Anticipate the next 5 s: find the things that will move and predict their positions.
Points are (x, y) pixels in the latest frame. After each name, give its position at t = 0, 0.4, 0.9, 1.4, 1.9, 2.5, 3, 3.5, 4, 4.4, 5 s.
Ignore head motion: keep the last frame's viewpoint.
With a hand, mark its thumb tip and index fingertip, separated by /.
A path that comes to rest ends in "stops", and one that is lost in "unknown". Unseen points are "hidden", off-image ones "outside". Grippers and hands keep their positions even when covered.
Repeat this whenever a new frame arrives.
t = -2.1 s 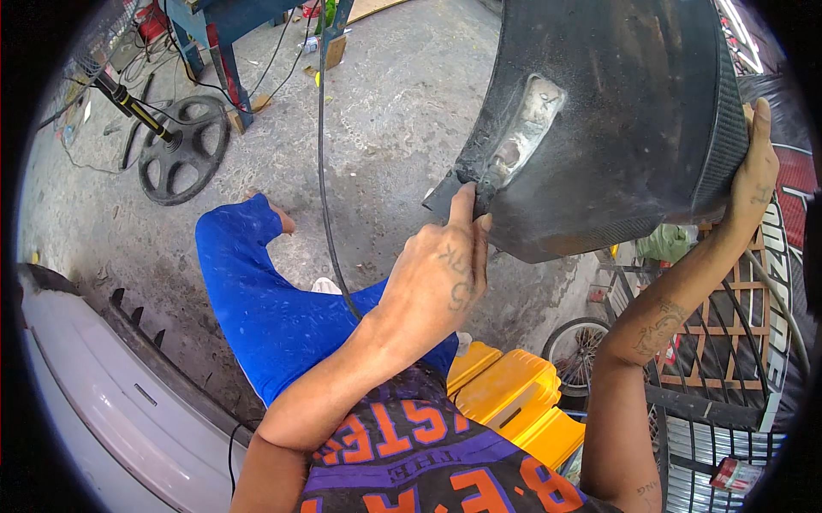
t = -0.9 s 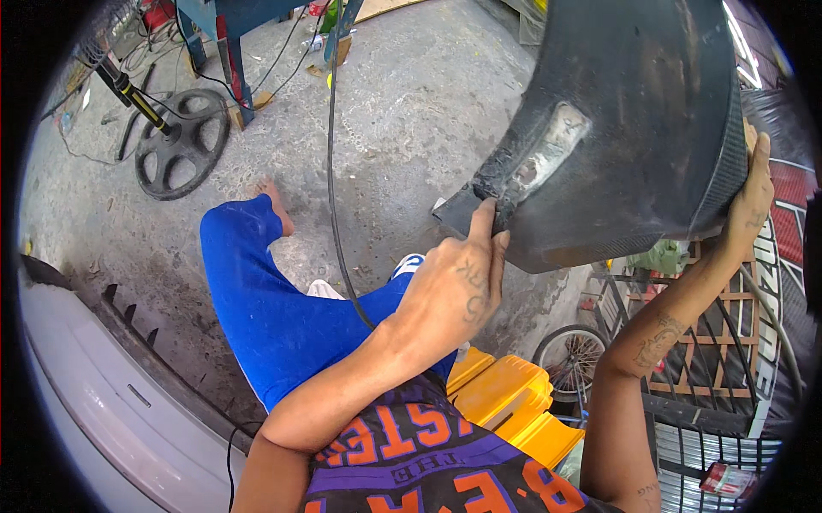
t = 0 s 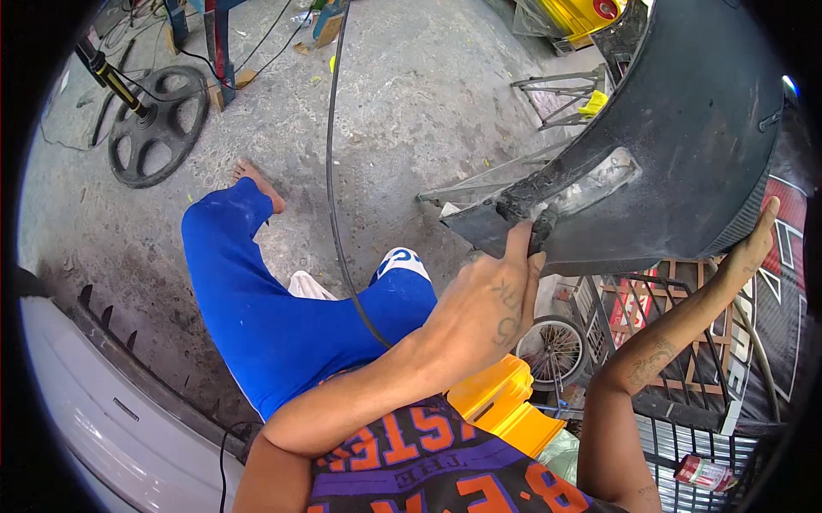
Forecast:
black plastic car bumper: (681, 154) (675, 149) (634, 146) (645, 131) (645, 130) (649, 130) (657, 128) (659, 128) (667, 129) (686, 131) (684, 131)
left hand: (533, 264)/(521, 231) (537, 260)/(524, 228) (532, 248)/(517, 219) (536, 244)/(521, 229) (538, 247)/(525, 229) (538, 245)/(526, 225) (540, 251)/(529, 222) (537, 252)/(526, 222) (533, 259)/(523, 229) (537, 264)/(522, 236) (542, 266)/(527, 235)
right hand: (774, 201)/(745, 186) (773, 196)/(746, 180) (750, 189)/(762, 165) (745, 189)/(758, 163) (744, 190)/(760, 161) (748, 189)/(759, 163) (764, 183)/(751, 168) (759, 185)/(752, 166) (766, 184)/(744, 166) (771, 195)/(745, 177) (775, 195)/(742, 178)

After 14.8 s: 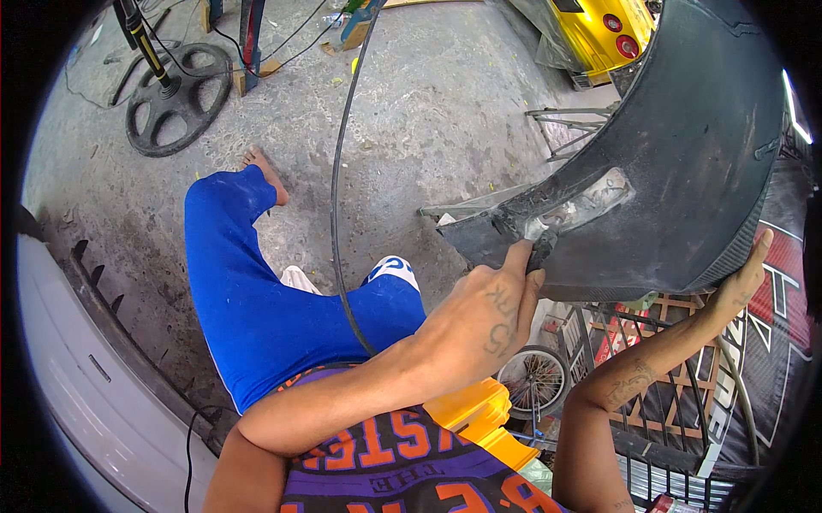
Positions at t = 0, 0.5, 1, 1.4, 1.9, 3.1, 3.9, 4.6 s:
black plastic car bumper: (691, 168) (685, 166) (684, 166) (652, 186) (661, 181) (664, 184) (667, 182) (674, 177)
rotary tool handpiece with flexible shaft: (539, 253) (541, 250) (543, 248) (516, 248) (524, 238) (540, 246) (539, 248) (548, 244)
left hand: (536, 281)/(526, 251) (539, 278)/(529, 250) (543, 277)/(533, 250) (514, 268)/(507, 243) (521, 255)/(514, 235) (544, 262)/(531, 257) (542, 265)/(531, 262) (553, 264)/(538, 281)
right hand: (769, 234)/(737, 224) (767, 234)/(740, 216) (766, 234)/(740, 222) (755, 226)/(722, 239) (757, 221)/(727, 238) (754, 224)/(730, 224) (758, 227)/(731, 224) (759, 226)/(737, 218)

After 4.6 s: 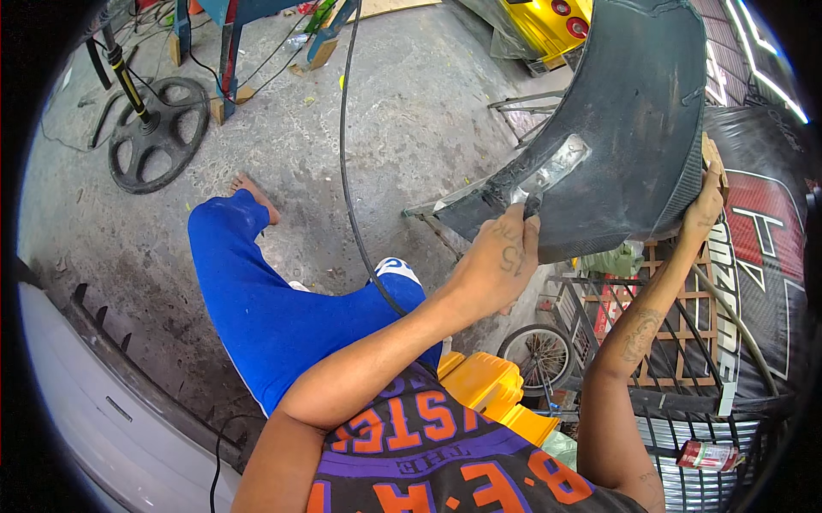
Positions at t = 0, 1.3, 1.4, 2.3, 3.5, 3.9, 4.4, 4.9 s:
black plastic car bumper: (632, 139) (632, 139) (633, 139) (636, 140) (638, 141) (637, 139) (628, 137) (594, 139)
left hand: (539, 221)/(529, 239) (542, 219)/(532, 240) (541, 220)/(532, 240) (540, 224)/(530, 238) (530, 226)/(523, 232) (530, 226)/(521, 236) (530, 225)/(518, 228) (526, 216)/(515, 216)
right hand: (716, 165)/(696, 163) (713, 171)/(713, 153) (713, 171)/(713, 152) (714, 169)/(703, 157) (716, 165)/(698, 160) (715, 167)/(698, 165) (714, 166)/(705, 152) (691, 170)/(700, 143)

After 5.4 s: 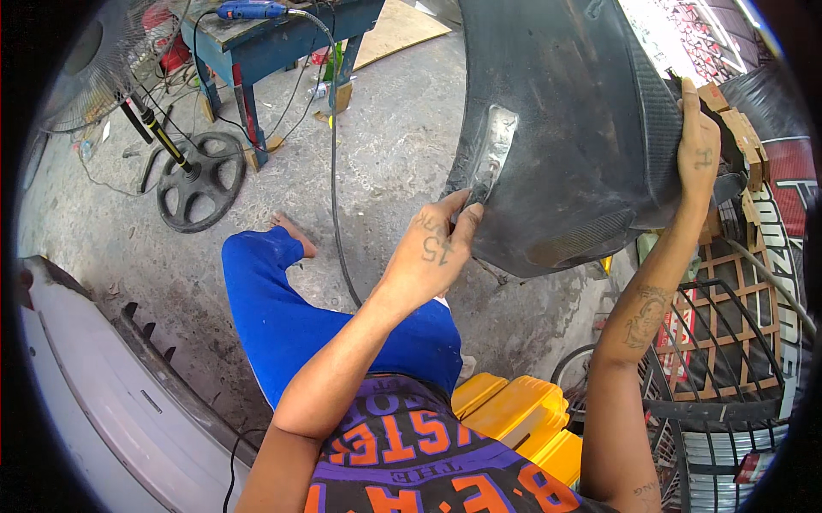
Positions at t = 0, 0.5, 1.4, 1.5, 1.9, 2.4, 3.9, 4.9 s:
right hand: (688, 89)/(685, 99) (685, 88)/(685, 107) (684, 96)/(680, 73) (685, 99)/(681, 73) (688, 85)/(687, 118) (686, 85)/(685, 114) (687, 114)/(683, 74) (689, 87)/(684, 94)

